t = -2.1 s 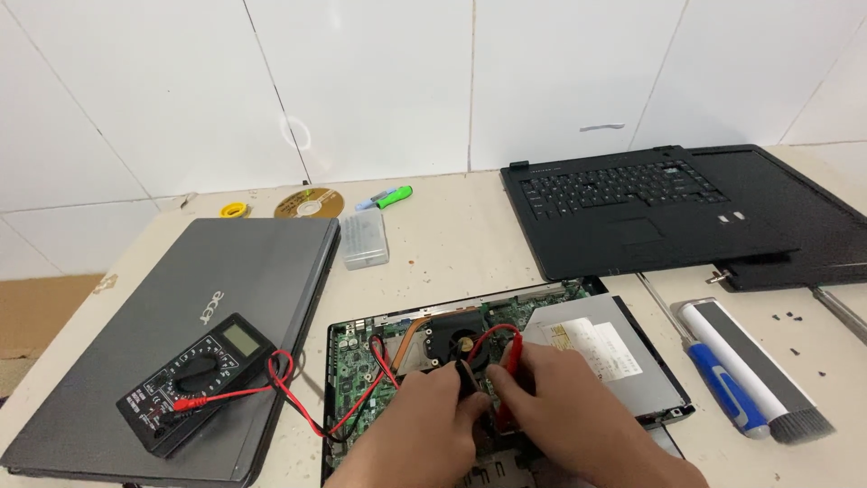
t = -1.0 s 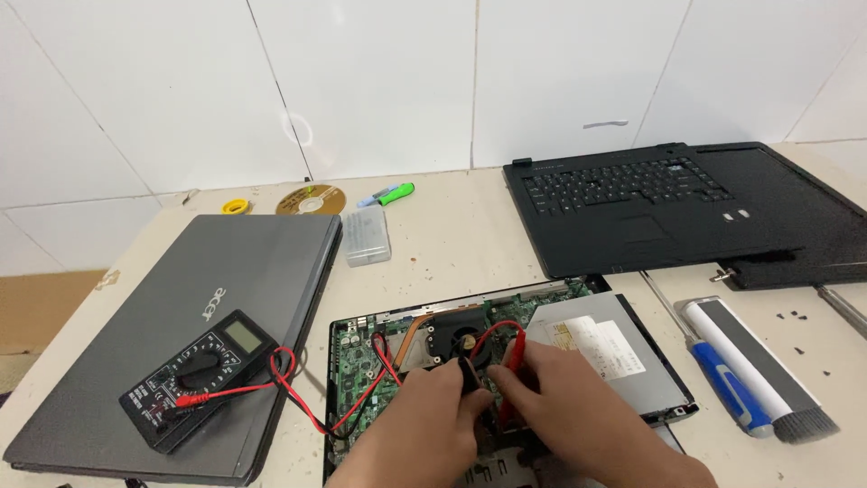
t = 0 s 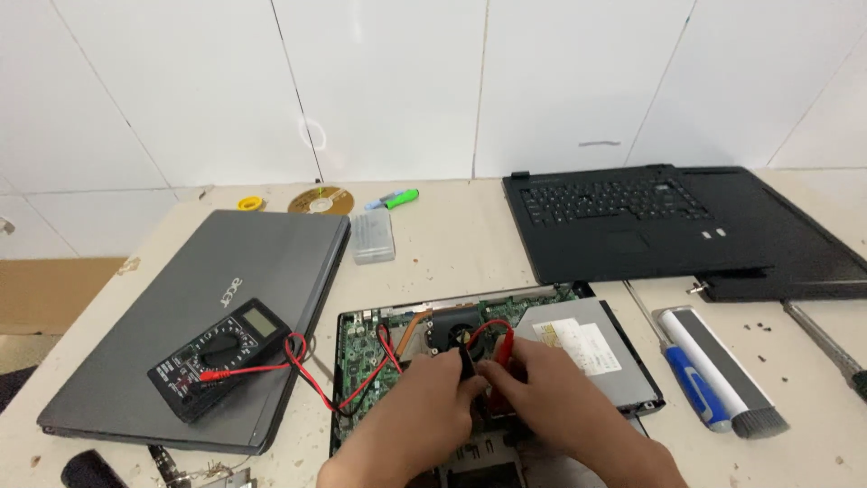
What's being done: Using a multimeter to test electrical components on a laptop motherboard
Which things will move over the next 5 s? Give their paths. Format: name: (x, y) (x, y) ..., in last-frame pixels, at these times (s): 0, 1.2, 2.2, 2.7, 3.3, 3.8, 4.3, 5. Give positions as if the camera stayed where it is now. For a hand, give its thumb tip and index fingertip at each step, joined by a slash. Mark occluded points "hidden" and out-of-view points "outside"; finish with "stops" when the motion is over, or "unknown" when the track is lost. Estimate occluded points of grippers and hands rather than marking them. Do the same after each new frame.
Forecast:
red multimeter probe: (501, 365) (504, 367) (526, 367) (529, 369) (523, 372) stops
black multimeter probe: (469, 369) (474, 373) (474, 375) (476, 379) (478, 379) stops
left hand: (477, 378)/(469, 385) (481, 384)/(471, 397) (490, 388)/(469, 406) (488, 390)/(480, 403) (491, 390)/(489, 396) stops
right hand: (482, 362)/(491, 380) (488, 362)/(508, 390) (510, 365)/(530, 397) (513, 365)/(532, 393) (507, 369)/(524, 395) (506, 369)/(524, 402) (504, 370)/(514, 396) (507, 369)/(526, 401)

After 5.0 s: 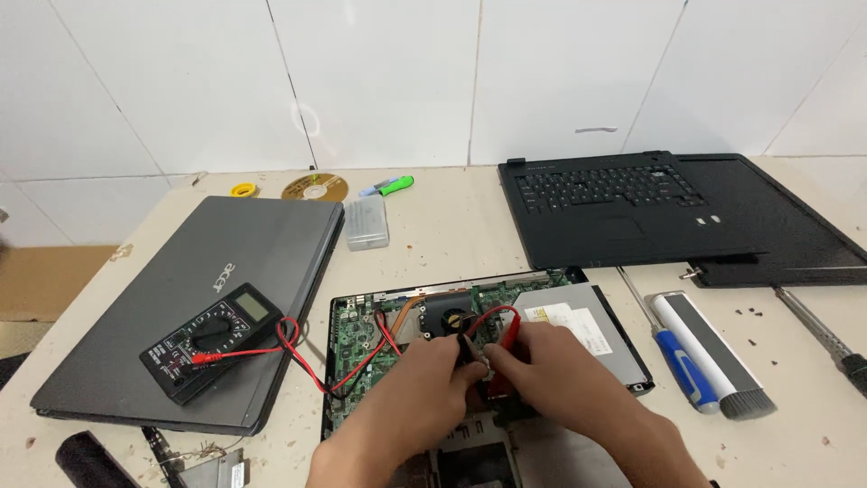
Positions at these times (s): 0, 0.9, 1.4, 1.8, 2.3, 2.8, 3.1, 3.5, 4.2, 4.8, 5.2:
red multimeter probe: (504, 351) (505, 350) (505, 352) (505, 352) (504, 351) (519, 341) (529, 340) (530, 341) (521, 345) (520, 344) (510, 345)
black multimeter probe: (467, 355) (466, 356) (468, 355) (465, 355) (463, 355) (465, 355) (473, 356) (483, 362) stops
left hand: (479, 366)/(476, 375) (479, 365)/(469, 381) (479, 368)/(473, 381) (477, 365)/(478, 375) (476, 368)/(474, 378) (479, 366)/(477, 377) (491, 368)/(493, 374) (502, 376)/(505, 371) (497, 372)/(488, 377) stops
right hand: (490, 347)/(508, 378) (488, 348)/(505, 377) (490, 349)/(502, 372) (488, 350)/(502, 375) (486, 349)/(501, 373) (504, 338)/(518, 364) (514, 334)/(531, 362) (515, 336)/(528, 361) (503, 339)/(520, 367) (506, 342)/(514, 363) (496, 345)/(508, 363)

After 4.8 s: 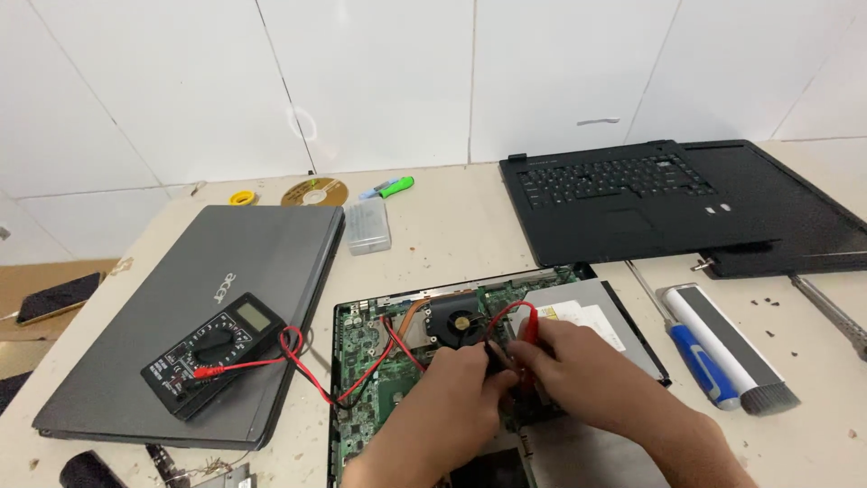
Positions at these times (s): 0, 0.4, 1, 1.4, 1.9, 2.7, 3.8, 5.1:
left hand: (507, 375)/(499, 385) (504, 375)/(496, 385) (505, 377)/(493, 383) (502, 378)/(485, 395) (508, 381)/(496, 396) (505, 381)/(484, 396) (503, 382)/(487, 395) (506, 381)/(488, 386)
right hand: (515, 344)/(524, 365) (505, 348)/(518, 365) (510, 355)/(519, 373) (511, 346)/(532, 368) (524, 336)/(543, 363) (518, 346)/(537, 371) (514, 346)/(534, 375) (507, 350)/(524, 373)

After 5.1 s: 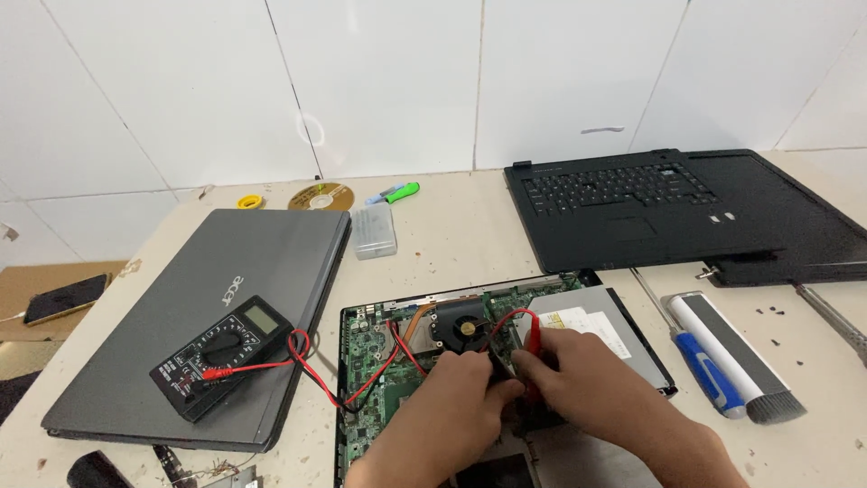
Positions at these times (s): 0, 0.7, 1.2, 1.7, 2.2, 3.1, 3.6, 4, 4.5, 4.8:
red multimeter probe: (532, 357) (535, 355) (531, 356) (537, 355) (528, 359) (480, 389) (468, 381) (468, 381) (470, 379) (465, 368)
black multimeter probe: (500, 374) (500, 374) (498, 375) (499, 371) (483, 376) (407, 377) (407, 371) (411, 371) (424, 361) (427, 357)
left hand: (514, 385)/(496, 391) (515, 384)/(495, 395) (522, 385)/(498, 391) (519, 383)/(493, 389) (505, 378)/(496, 398) (424, 387)/(426, 401) (422, 384)/(427, 391) (422, 386)/(423, 391) (433, 378)/(425, 392) (439, 376)/(428, 381)
right hand: (516, 355)/(532, 378) (519, 351)/(538, 381) (513, 357)/(528, 376) (520, 352)/(532, 380) (510, 353)/(531, 381) (462, 380)/(482, 403) (450, 375)/(461, 397) (448, 378)/(459, 393) (455, 373)/(480, 400) (453, 366)/(470, 384)

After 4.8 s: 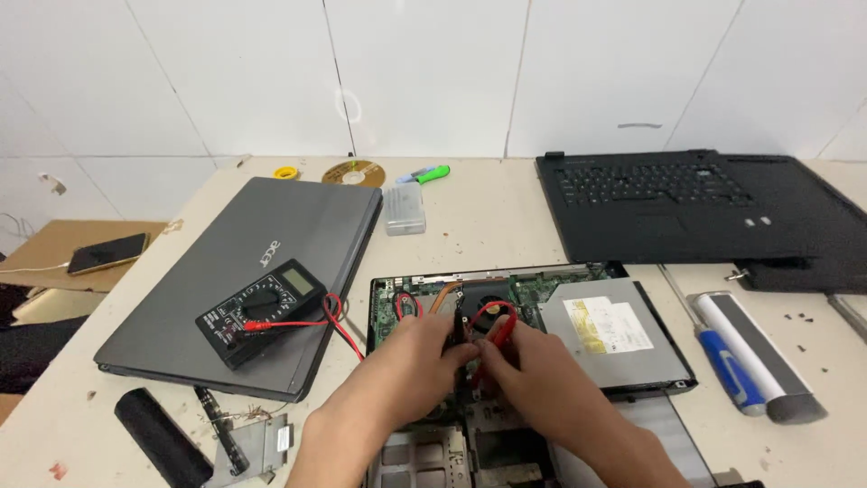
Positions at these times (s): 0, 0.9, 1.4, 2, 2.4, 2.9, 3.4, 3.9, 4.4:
red multimeter probe: (493, 347) (507, 367) (502, 374) (499, 375) (499, 373) (502, 377) (499, 374) (499, 377) (500, 381)
black multimeter probe: (458, 333) (441, 368) (439, 375) (441, 373) (440, 376) (443, 380) (442, 376) (442, 377) (431, 377)
left hand: (470, 352)/(458, 357) (458, 379)/(419, 410) (456, 388)/(461, 402) (459, 388)/(463, 394) (460, 391)/(461, 393) (462, 390)/(466, 414) (459, 389)/(451, 416) (462, 392)/(465, 411) (458, 399)/(415, 424)
right hand: (482, 344)/(497, 363) (494, 361)/(508, 386) (487, 369)/(509, 393) (484, 371)/(494, 391) (484, 366)/(496, 386) (489, 368)/(513, 399) (485, 371)/(498, 391) (483, 372)/(501, 396) (484, 386)/(494, 401)

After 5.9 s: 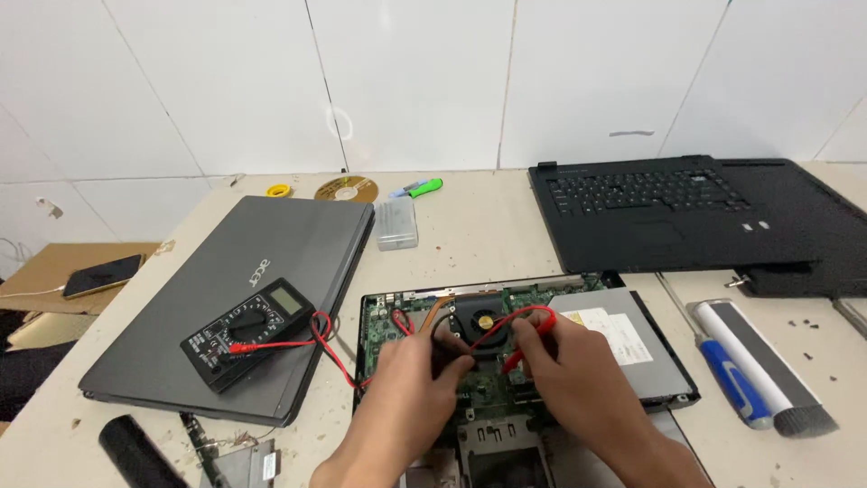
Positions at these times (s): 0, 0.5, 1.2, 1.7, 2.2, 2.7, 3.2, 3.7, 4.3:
black multimeter probe: (443, 355) (468, 346) (461, 358) stops
left hand: (464, 360)/(468, 363) (487, 350)/(491, 351) (481, 362)/(489, 363) (481, 369)/(496, 368) (486, 366)/(497, 369) (484, 367)/(492, 368) (487, 368)/(492, 364) (487, 368)/(486, 364) (488, 368)/(493, 366)

